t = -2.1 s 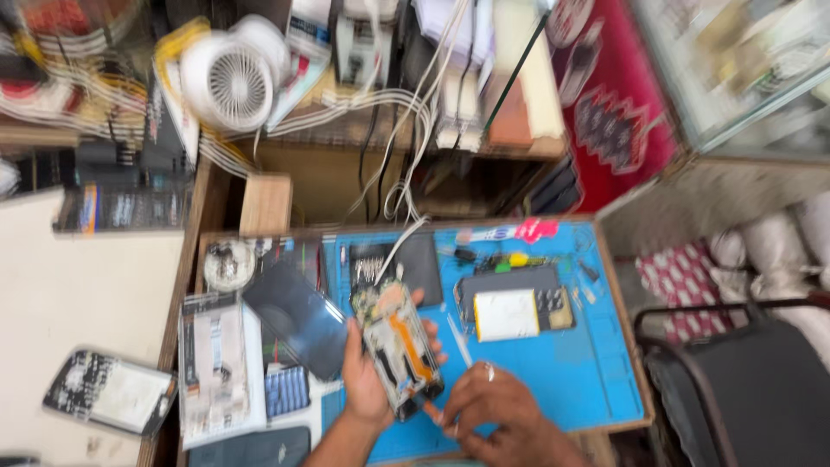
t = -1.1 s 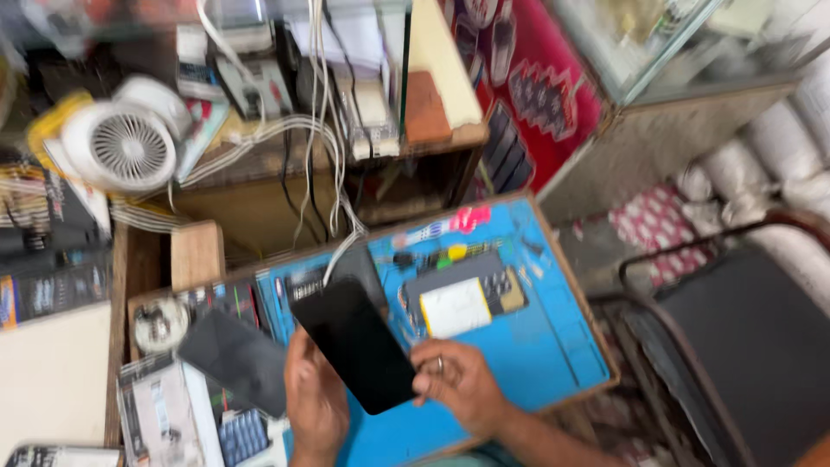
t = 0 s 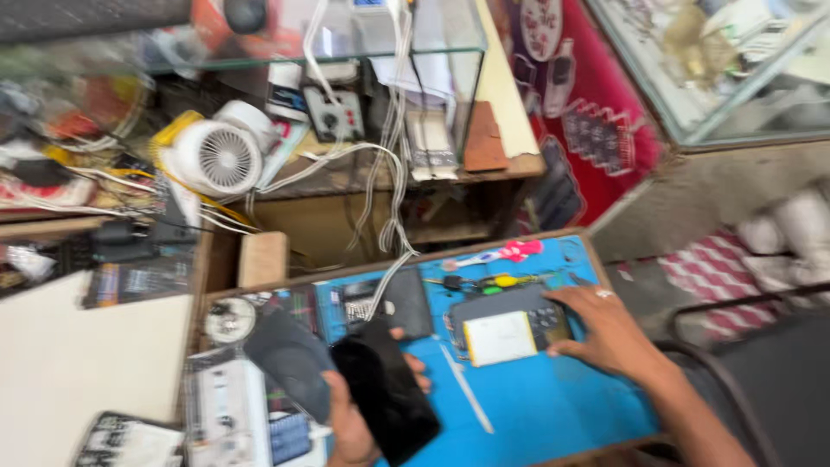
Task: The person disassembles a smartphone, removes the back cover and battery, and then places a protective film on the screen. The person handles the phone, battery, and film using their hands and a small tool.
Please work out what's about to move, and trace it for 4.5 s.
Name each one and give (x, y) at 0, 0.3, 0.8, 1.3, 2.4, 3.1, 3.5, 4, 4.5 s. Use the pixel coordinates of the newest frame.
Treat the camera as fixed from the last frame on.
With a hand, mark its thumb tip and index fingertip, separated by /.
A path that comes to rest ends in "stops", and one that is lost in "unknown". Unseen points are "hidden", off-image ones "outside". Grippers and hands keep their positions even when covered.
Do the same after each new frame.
black smartphone with exposed back: (385, 392) (380, 392) (382, 393) (381, 394) (369, 401) (391, 375) (396, 362) (394, 348) (396, 349)
black and gold screen protector card: (555, 326) (555, 326) (554, 325) (562, 324) (586, 315) (589, 293) (509, 305) (479, 333) (480, 333)
left hand: (320, 374)/(396, 336) (313, 372)/(390, 332) (320, 372)/(395, 335) (320, 373)/(396, 336) (304, 384)/(387, 344) (329, 361)/(405, 324) (346, 358)/(400, 309) (364, 357)/(393, 309) (373, 358)/(392, 309)
right hand: (552, 354)/(550, 292) (550, 357)/(545, 290) (550, 356)/(547, 286) (553, 360)/(555, 289) (608, 323)/(600, 297) (595, 345)/(599, 312) (459, 363)/(456, 351) (423, 391)/(428, 379) (426, 393)/(431, 378)

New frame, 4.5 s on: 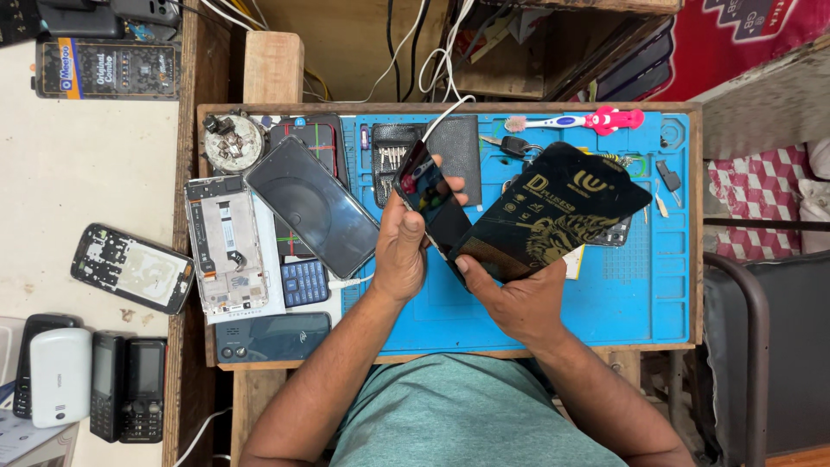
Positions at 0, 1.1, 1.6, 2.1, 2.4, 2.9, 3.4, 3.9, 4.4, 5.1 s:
black smartphone with exposed back: (434, 210) (440, 226) (442, 227) (413, 235) (411, 238) (410, 236) (412, 240) (420, 244) (429, 247) (440, 266)
black and gold screen protector card: (552, 214) (568, 282) (569, 262) (588, 208) (579, 214) (570, 218) (553, 246) (556, 256) (563, 244) (575, 236)
left hand: (410, 217)/(433, 161) (457, 241)/(426, 181) (442, 245)/(429, 180) (331, 210)/(436, 177) (332, 210)/(434, 181) (332, 215)/(432, 181) (338, 238)/(428, 184) (356, 248)/(441, 196) (367, 243)/(449, 201) (385, 251)/(449, 225)
right hand: (461, 263)/(470, 249) (478, 278)/(486, 267) (474, 280)/(480, 266) (491, 252)/(493, 246) (483, 256)/(488, 245) (479, 255)/(489, 244) (470, 256)/(478, 250) (473, 258)/(481, 247) (475, 254)/(485, 244) (476, 245)/(481, 236)

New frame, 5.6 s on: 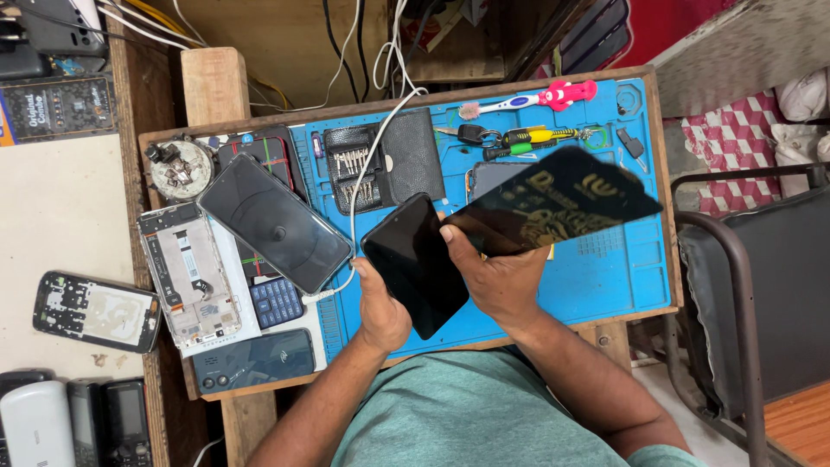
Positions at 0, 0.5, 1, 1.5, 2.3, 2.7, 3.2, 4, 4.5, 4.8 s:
black smartphone with exposed back: (416, 265) (412, 265) (393, 257) (376, 248) (425, 274) (425, 275) (436, 285) (444, 295) (443, 303) (445, 305)
black and gold screen protector card: (551, 202) (557, 175) (545, 203) (534, 219) (562, 171) (550, 159) (570, 179) (576, 160) (564, 150) (559, 154)
left hand: (361, 260)/(424, 228) (343, 241)/(422, 212) (315, 236)/(404, 201) (299, 229)/(380, 182) (357, 245)/(442, 221) (354, 254)/(443, 215) (368, 271)/(464, 249) (381, 268)/(458, 220) (387, 260)/(468, 231) (394, 257)/(476, 266)
right hand: (446, 229)/(454, 223) (457, 232)/(460, 230) (449, 256)/(457, 249) (449, 269)/(456, 259) (466, 233)/(468, 231) (459, 236)/(461, 226) (464, 234)/(473, 244) (472, 228)/(476, 229) (481, 234)/(488, 218) (479, 237)/(489, 212)

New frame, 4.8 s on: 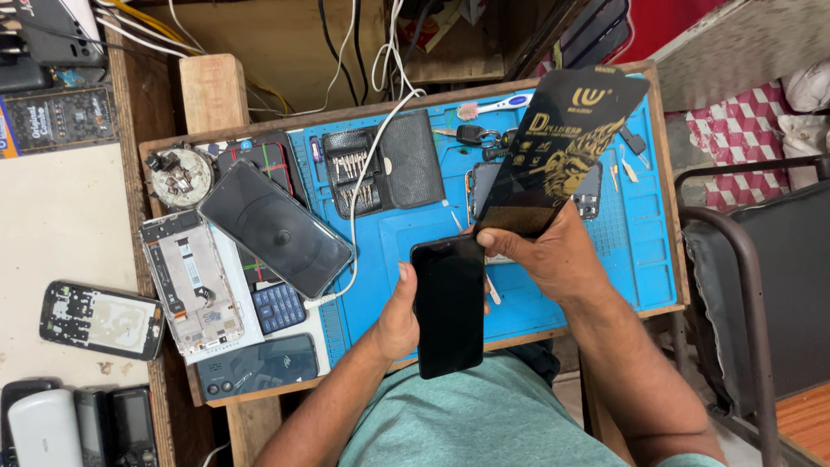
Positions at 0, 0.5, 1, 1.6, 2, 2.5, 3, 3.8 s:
black smartphone with exposed back: (449, 306) (448, 303) (448, 312) (451, 339) (449, 337) (448, 330) (448, 342) (449, 348)
black and gold screen protector card: (560, 152) (542, 139) (546, 153) (560, 189) (576, 207) (565, 196) (557, 200) (560, 213)
left hand: (396, 260)/(479, 267) (391, 254)/(481, 261) (393, 256)/(480, 268) (391, 298)/(481, 294) (392, 295)/(478, 296) (418, 302)/(438, 248) (481, 311)/(454, 271) (475, 313)/(455, 274)
right hand: (481, 237)/(491, 212) (493, 225)/(486, 213) (488, 237)/(489, 228) (490, 266)/(489, 252) (486, 269)/(490, 254) (496, 261)/(496, 243) (475, 269)/(478, 259) (475, 279)/(483, 275)

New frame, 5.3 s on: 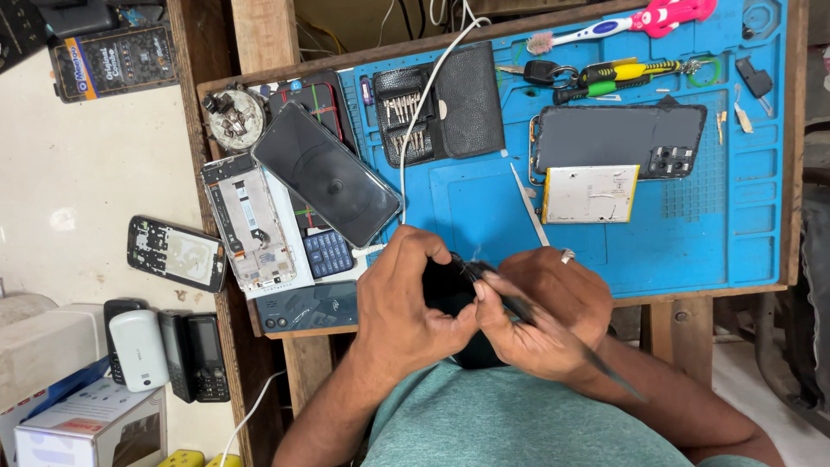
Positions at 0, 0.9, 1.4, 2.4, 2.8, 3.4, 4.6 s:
black and gold screen protector card: (551, 331) (506, 360) (513, 338) (552, 256) (568, 279) (558, 232) (531, 211)
left hand: (478, 293)/(439, 256) (472, 295)/(455, 264) (480, 283)/(450, 260) (486, 294)/(446, 264) (473, 310)/(440, 268) (480, 310)/(448, 267) (467, 264)/(442, 246)
right hand: (476, 284)/(492, 282) (475, 301)/(498, 290) (468, 302)/(490, 294) (477, 295)/(491, 267) (472, 317)/(475, 291) (480, 299)/(493, 271) (488, 293)/(488, 267)

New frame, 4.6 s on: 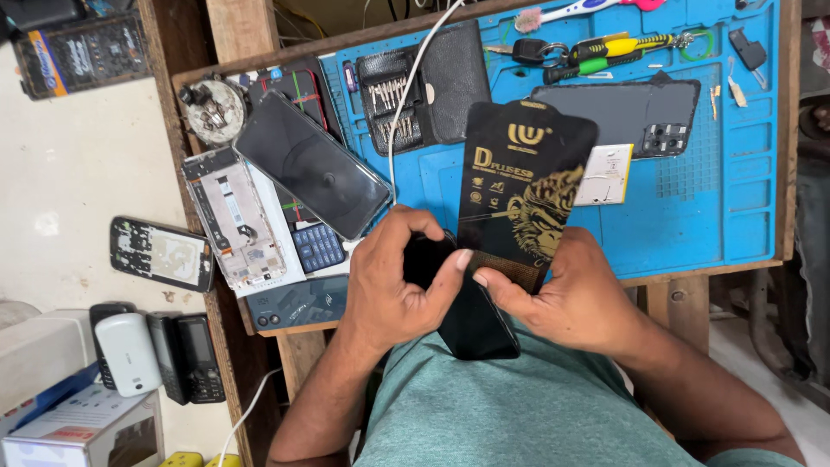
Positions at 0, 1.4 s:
black and gold screen protector card: (524, 195) (539, 277)
right hand: (483, 279)/(482, 253) (505, 345)/(507, 322)

